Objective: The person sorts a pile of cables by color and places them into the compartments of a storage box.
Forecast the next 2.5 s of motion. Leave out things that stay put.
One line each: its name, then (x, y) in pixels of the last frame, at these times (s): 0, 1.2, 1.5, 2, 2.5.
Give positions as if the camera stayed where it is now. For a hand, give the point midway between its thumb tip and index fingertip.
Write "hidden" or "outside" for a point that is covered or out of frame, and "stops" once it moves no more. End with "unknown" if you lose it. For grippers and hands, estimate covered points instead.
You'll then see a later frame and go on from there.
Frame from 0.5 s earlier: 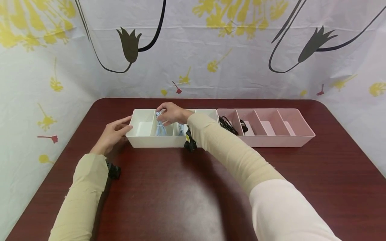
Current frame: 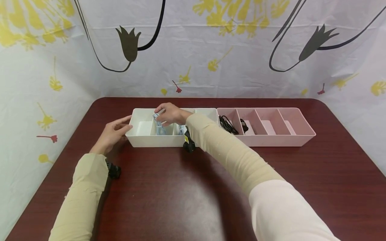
right hand: (158, 117) (160, 117) (160, 122) (165, 132) (181, 134)

